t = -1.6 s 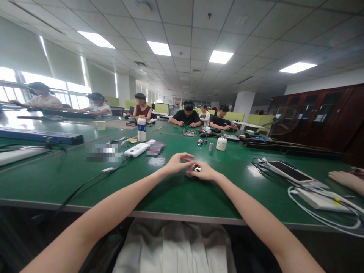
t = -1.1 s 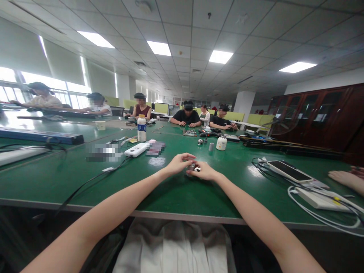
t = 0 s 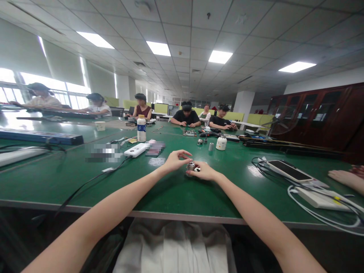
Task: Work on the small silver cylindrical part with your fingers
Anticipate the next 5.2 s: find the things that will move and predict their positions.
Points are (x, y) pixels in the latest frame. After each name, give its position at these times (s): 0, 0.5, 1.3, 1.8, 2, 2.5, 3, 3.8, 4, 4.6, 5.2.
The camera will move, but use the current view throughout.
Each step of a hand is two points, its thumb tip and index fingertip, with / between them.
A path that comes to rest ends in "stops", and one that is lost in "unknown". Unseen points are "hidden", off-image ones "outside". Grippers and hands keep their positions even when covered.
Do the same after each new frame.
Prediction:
left hand: (192, 161)/(191, 157) (193, 162)/(192, 158) (194, 173)/(192, 159) (194, 173)/(192, 161) (193, 173)/(192, 161) (193, 173)/(192, 161) (193, 173)/(192, 161) (194, 172)/(193, 161) (194, 165)/(193, 163) (180, 157)/(179, 157) (193, 161)/(193, 163)
right hand: (187, 173)/(188, 171) (187, 174)/(188, 170) (195, 163)/(190, 156) (189, 164)/(190, 158) (192, 159)/(194, 155) (198, 161)/(198, 162) (190, 163)/(192, 158) (196, 154)/(197, 153) (196, 155)/(196, 154) (196, 157)/(196, 156) (196, 160)/(194, 157)

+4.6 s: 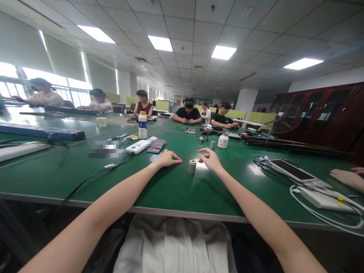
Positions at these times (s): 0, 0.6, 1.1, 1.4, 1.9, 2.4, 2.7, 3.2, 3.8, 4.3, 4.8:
left hand: (181, 155)/(180, 154) (195, 158)/(194, 160) (195, 171)/(196, 160) (195, 171)/(194, 164) (195, 171)/(194, 165) (196, 172)/(194, 165) (195, 172)/(194, 165) (195, 172)/(195, 165) (196, 162)/(195, 161) (189, 154)/(187, 155) (182, 161)/(180, 159)
right hand: (197, 154)/(198, 153) (197, 158)/(195, 155) (195, 152)/(193, 150) (198, 150)/(196, 150) (196, 155)/(198, 149) (199, 161)/(200, 162) (196, 159)/(195, 154) (190, 160)/(191, 155) (198, 153)/(199, 152) stops

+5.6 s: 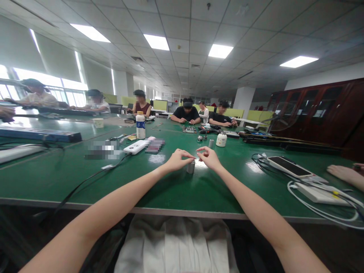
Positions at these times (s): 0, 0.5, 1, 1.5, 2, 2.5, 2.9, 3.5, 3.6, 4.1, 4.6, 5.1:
left hand: (193, 160)/(195, 160) (195, 164)/(191, 155) (195, 167)/(192, 156) (194, 167)/(192, 156) (195, 168)/(192, 158) (194, 168)/(191, 157) (195, 168)/(192, 157) (196, 165)/(193, 158) (195, 161)/(193, 159) (188, 155)/(187, 155) (185, 156)/(184, 156) (194, 158)/(194, 158)
right hand: (196, 153)/(197, 152) (194, 151)/(193, 151) (194, 152)/(193, 151) (191, 158)/(192, 152) (198, 160)/(198, 161) (194, 155)/(194, 152) (190, 157)/(191, 155) (198, 151)/(198, 149) stops

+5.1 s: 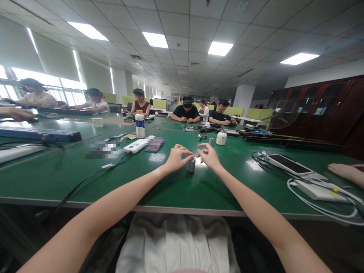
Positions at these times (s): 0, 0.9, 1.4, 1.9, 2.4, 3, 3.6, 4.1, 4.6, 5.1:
left hand: (194, 157)/(194, 157) (196, 164)/(195, 160) (196, 167)/(194, 159) (196, 168)/(193, 161) (195, 168)/(193, 162) (195, 168)/(193, 161) (196, 163)/(194, 159) (185, 153)/(183, 154) (185, 155)/(184, 155) (193, 158)/(195, 157)
right hand: (197, 150)/(198, 148) (194, 152)/(193, 149) (190, 158)/(192, 150) (199, 157)/(199, 158) (192, 158)/(192, 153) (191, 158)/(192, 153) (196, 147)/(198, 148) (199, 146)/(200, 147) (197, 148)/(199, 149) (196, 150)/(198, 150)

